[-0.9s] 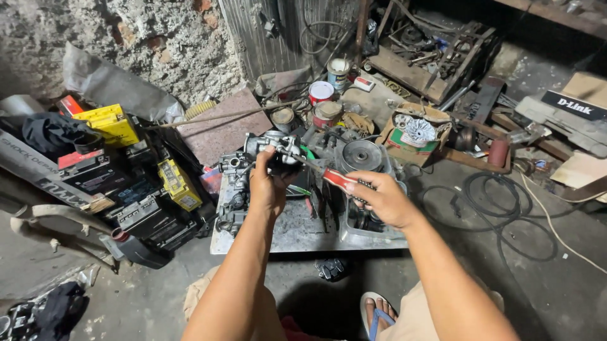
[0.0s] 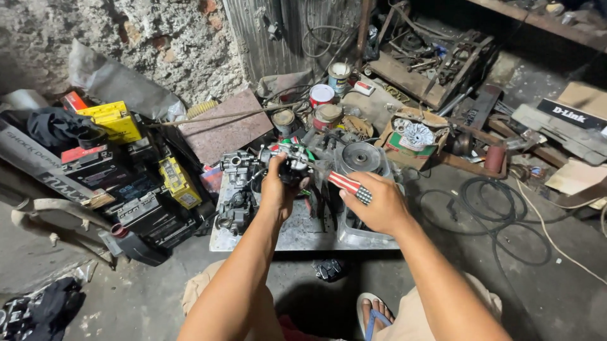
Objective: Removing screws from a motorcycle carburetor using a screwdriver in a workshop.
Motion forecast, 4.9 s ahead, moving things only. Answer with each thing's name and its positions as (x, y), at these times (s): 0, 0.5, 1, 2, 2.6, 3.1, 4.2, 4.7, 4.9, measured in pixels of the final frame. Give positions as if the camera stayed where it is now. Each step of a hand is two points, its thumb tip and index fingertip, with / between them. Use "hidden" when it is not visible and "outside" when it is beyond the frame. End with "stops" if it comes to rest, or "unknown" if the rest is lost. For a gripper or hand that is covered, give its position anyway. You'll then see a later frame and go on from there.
screwdriver with stars-and-stripes handle: (340, 181) (342, 180) (341, 180) (343, 177) (344, 174) stops
right hand: (345, 196)/(346, 179) (346, 191)/(339, 171) (348, 189)/(351, 186) (352, 185)/(354, 173) (362, 166)/(356, 174) (345, 188)/(350, 168) (360, 177)/(363, 163) (376, 161)/(363, 172) (365, 164)/(361, 171)

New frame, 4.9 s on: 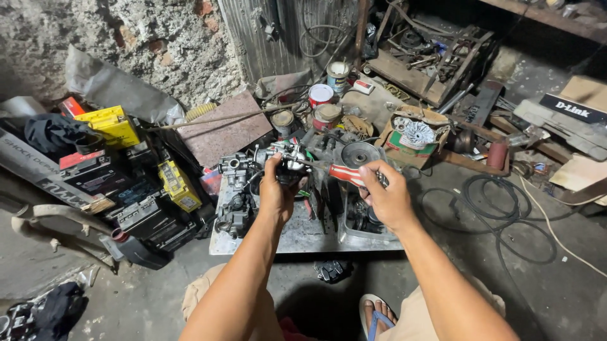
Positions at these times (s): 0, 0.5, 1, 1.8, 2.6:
right hand: (362, 167)/(359, 174) (348, 185)/(349, 172) (349, 184)/(355, 173) (348, 188)/(354, 172) (346, 192)/(346, 174)

